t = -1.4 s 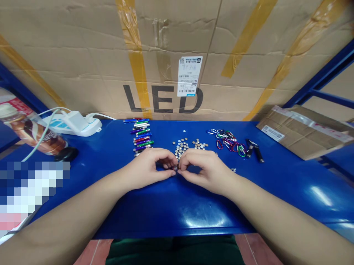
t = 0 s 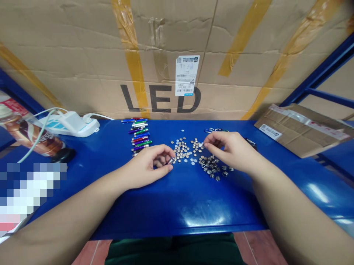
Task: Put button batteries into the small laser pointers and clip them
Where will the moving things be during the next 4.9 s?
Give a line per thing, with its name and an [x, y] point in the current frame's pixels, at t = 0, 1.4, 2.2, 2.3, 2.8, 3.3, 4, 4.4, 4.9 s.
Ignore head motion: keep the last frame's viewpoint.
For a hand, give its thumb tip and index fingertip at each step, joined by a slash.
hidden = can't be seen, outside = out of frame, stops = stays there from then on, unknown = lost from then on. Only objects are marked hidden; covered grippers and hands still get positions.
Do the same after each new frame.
purple laser pointer: [160, 163] [174, 158] [179, 167] [179, 167] [179, 169] [179, 165] [176, 165] [168, 159] [161, 157]
silver end cap: [205, 145] [179, 158] [183, 167] [182, 167] [183, 169] [183, 165] [182, 165] [176, 159] [169, 157]
left hand: [173, 167]/[174, 160] [175, 160]/[180, 159] [178, 166]/[177, 173] [179, 165]/[177, 175] [183, 173]/[178, 170] [181, 168]/[181, 165] [180, 168]/[176, 170] [176, 162]/[176, 162] [172, 159]/[171, 159]
right hand: [204, 148]/[204, 150] [176, 159]/[181, 161] [180, 171]/[186, 173] [181, 170]/[185, 173] [180, 168]/[187, 174] [179, 161]/[189, 175] [181, 164]/[189, 178] [223, 135]/[222, 137] [233, 136]/[233, 138]

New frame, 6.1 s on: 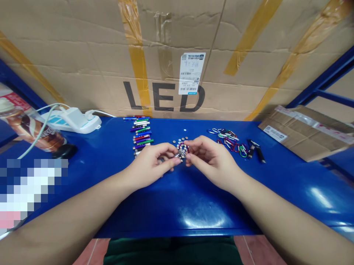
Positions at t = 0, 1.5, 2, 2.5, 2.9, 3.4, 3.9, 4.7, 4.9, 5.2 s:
purple laser pointer: [173, 157] [273, 143] [266, 151] [264, 156] [268, 153] stops
purple carabiner clip: [184, 149] [273, 126] [263, 143] hidden hidden hidden hidden hidden hidden hidden
red laser pointer: hidden hidden hidden hidden hidden [148, 158] [147, 159] [161, 153] [163, 155] [166, 156]
left hand: [182, 161]/[179, 157] [176, 166]/[181, 161] [174, 166]/[180, 163] [173, 165]/[178, 162] [171, 163]/[176, 162] [147, 156]/[151, 153] [150, 158]/[150, 158] [168, 154]/[174, 150] [170, 158]/[177, 150] [172, 160]/[178, 155]
right hand: [186, 156]/[183, 147] [267, 119]/[279, 111] [260, 137]/[261, 137] [250, 148]/[256, 146] [253, 145]/[256, 144] [249, 149]/[250, 148] [239, 140]/[240, 139] [200, 153]/[197, 155] [198, 155]/[197, 157] [197, 156]/[196, 158]

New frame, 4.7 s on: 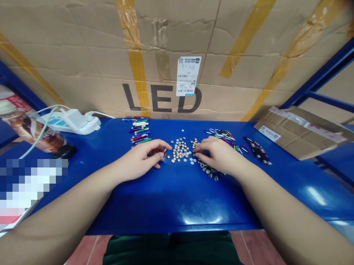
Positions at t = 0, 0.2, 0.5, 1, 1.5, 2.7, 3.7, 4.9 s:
red laser pointer: [159, 152] [161, 154] [163, 155] [163, 156] [166, 157] [170, 159] [162, 161] [167, 160]
silver button battery: hidden hidden [192, 155] [191, 153] [186, 156] [180, 162] hidden hidden
left hand: [166, 154]/[171, 149] [168, 157]/[175, 149] [170, 159]/[175, 154] [171, 160]/[175, 157] [173, 162]/[178, 158] [174, 163]/[175, 159] [164, 164]/[168, 163] [173, 166]/[174, 164]
right hand: [197, 153]/[194, 155] [195, 155]/[195, 157] [194, 156]/[193, 158] [197, 157]/[194, 158] [188, 160]/[188, 157] [182, 163]/[184, 165] [182, 177]/[180, 181] [184, 165]/[183, 168]

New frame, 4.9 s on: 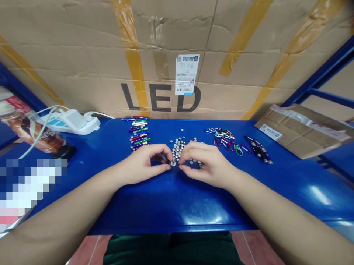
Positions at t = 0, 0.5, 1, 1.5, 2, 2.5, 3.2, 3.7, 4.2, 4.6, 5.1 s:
red laser pointer: [165, 160] [164, 162] [163, 161] [167, 161] [169, 160] [169, 161] [169, 161] [169, 162] [169, 163] [169, 167] [170, 167]
silver button battery: hidden hidden [179, 171] [177, 164] [177, 160] [176, 162] [176, 162] [176, 163] [176, 166] [174, 169] [176, 169]
left hand: [171, 166]/[172, 163] [166, 166]/[173, 167] [165, 166]/[171, 164] [170, 163]/[176, 163] [173, 162]/[177, 161] [173, 162]/[176, 162] [172, 163]/[176, 162] [172, 163]/[176, 162] [172, 165]/[176, 166] [172, 170]/[177, 170] [171, 170]/[175, 169]
right hand: [182, 165]/[181, 168] [183, 167]/[179, 168] [183, 172]/[177, 175] [183, 167]/[179, 170] [181, 161]/[180, 165] [180, 162]/[180, 167] [180, 164]/[179, 167] [180, 165]/[178, 166] [179, 167]/[177, 171] [180, 171]/[176, 174] [183, 170]/[179, 174]

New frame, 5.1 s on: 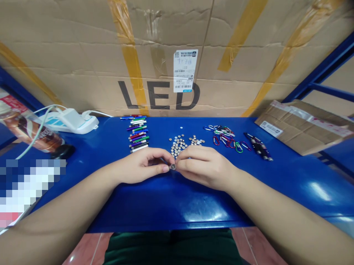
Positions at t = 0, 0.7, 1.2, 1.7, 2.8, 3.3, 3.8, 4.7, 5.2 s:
red laser pointer: [168, 165] [169, 170] [170, 173] [168, 168] [162, 159] [164, 159] [165, 160] [165, 159] [159, 157]
silver button battery: hidden hidden hidden hidden [189, 152] [173, 161] [172, 163] [171, 162] hidden
left hand: [169, 168]/[173, 167] [173, 175]/[175, 173] [173, 177]/[176, 176] [169, 171]/[173, 170] [165, 165]/[169, 162] [172, 167]/[172, 161] [173, 168]/[173, 162] [172, 166]/[172, 161] [170, 164]/[167, 162]
right hand: [180, 168]/[177, 172] [178, 175]/[177, 177] [176, 179]/[175, 179] [179, 172]/[177, 172] [191, 152]/[190, 153] [176, 162]/[176, 164] [174, 163]/[174, 165] [181, 162]/[178, 163] [187, 153]/[184, 154]

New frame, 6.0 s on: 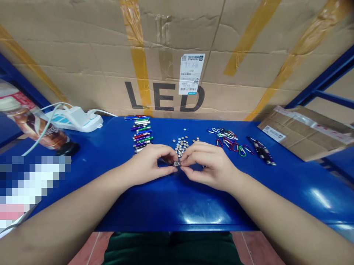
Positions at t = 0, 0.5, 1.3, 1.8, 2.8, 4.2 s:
red laser pointer: [170, 161] [170, 162] [169, 160] [164, 157] [175, 160] [179, 159]
silver end cap: hidden hidden hidden [208, 154] [185, 157] [184, 160]
left hand: [177, 169]/[176, 164] [178, 170]/[177, 165] [178, 169]/[176, 164] [173, 163]/[170, 162] [179, 164]/[184, 162] [181, 162]/[182, 163]
right hand: [184, 164]/[187, 169] [181, 167]/[180, 169] [184, 165]/[179, 163] [211, 153]/[209, 155] [189, 159]/[188, 159] [183, 159]/[188, 159]

